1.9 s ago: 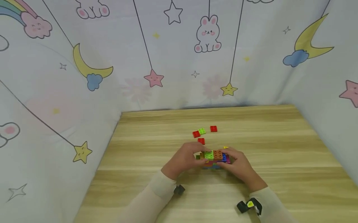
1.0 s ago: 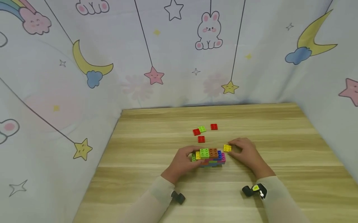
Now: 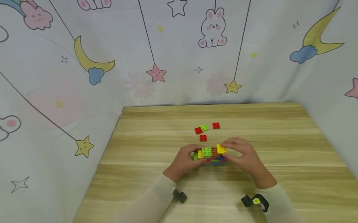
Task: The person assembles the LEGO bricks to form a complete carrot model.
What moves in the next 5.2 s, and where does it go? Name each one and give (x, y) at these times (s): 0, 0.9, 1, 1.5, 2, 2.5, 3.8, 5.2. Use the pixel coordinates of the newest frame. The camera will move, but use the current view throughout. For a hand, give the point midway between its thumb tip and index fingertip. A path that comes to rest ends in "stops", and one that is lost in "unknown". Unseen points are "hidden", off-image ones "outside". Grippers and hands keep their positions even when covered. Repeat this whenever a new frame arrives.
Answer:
red square LEGO brick: (199, 130) (199, 130) (199, 130) (199, 130) (199, 130) (198, 130) (202, 150) (203, 151)
left hand: (203, 153) (203, 153) (203, 153) (199, 147) (192, 130) (194, 130) (200, 154) (197, 147)

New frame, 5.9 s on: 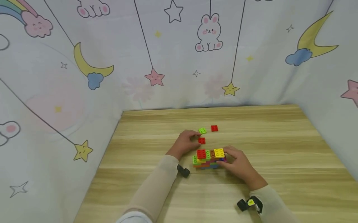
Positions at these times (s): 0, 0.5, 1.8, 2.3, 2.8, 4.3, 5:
red square LEGO brick: (201, 141) (200, 140) (196, 152) stops
red square LEGO brick: (214, 128) (214, 128) (214, 128) (214, 128) (214, 128) (214, 129) (223, 139)
left hand: (197, 139) (198, 139) (194, 154) (194, 154) (194, 154) (196, 159) (196, 159)
right hand: (212, 156) (212, 156) (212, 156) (212, 156) (212, 156) (209, 128) (218, 138)

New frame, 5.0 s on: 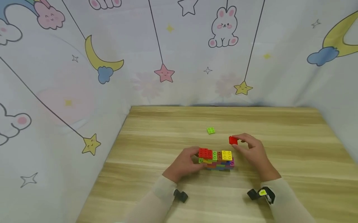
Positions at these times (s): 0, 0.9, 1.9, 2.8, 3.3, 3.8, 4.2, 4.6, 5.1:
red square LEGO brick: (233, 141) (232, 154) stops
lime green square LEGO brick: (211, 131) (211, 131) (211, 131) (211, 131) (211, 130) (211, 131) (209, 130) (214, 138) (220, 154)
left hand: (204, 160) (204, 159) (205, 158) (197, 139) (206, 130) (208, 130) (206, 130) (211, 140) (214, 155)
right hand: (228, 140) (227, 155) (226, 155) (219, 159) stops

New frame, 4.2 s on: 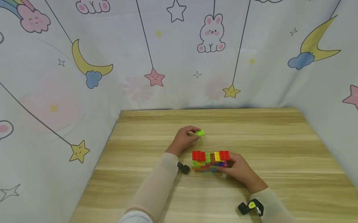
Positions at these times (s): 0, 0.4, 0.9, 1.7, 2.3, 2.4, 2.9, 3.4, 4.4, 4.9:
yellow square LEGO brick: (218, 156) (218, 155) (218, 155) (217, 156) (217, 157) (216, 157) (217, 156) (217, 155) (216, 146) (214, 146)
red square LEGO brick: (202, 157) (203, 156) (202, 155) (202, 156) (203, 157) (202, 157) (203, 157) (203, 157) (200, 146) (200, 146)
red square LEGO brick: (196, 155) (197, 156) (198, 154) hidden hidden hidden hidden hidden (195, 143) (195, 144)
red square LEGO brick: (224, 155) (224, 155) (225, 154) (224, 155) (223, 156) (223, 156) (223, 155) (223, 155) (220, 143) (218, 144)
lime green square LEGO brick: (200, 133) (205, 140) (211, 155) (210, 157) (210, 157) (209, 157) (212, 155) (211, 156) (208, 146) (207, 146)
left hand: (197, 133) (202, 141) (206, 157) (208, 157) (208, 159) (208, 159) (206, 162) (206, 160) (191, 156) (191, 156)
right hand: (212, 162) (213, 162) (213, 161) (212, 162) (212, 163) (212, 163) (212, 162) (212, 162) (217, 155) (215, 157)

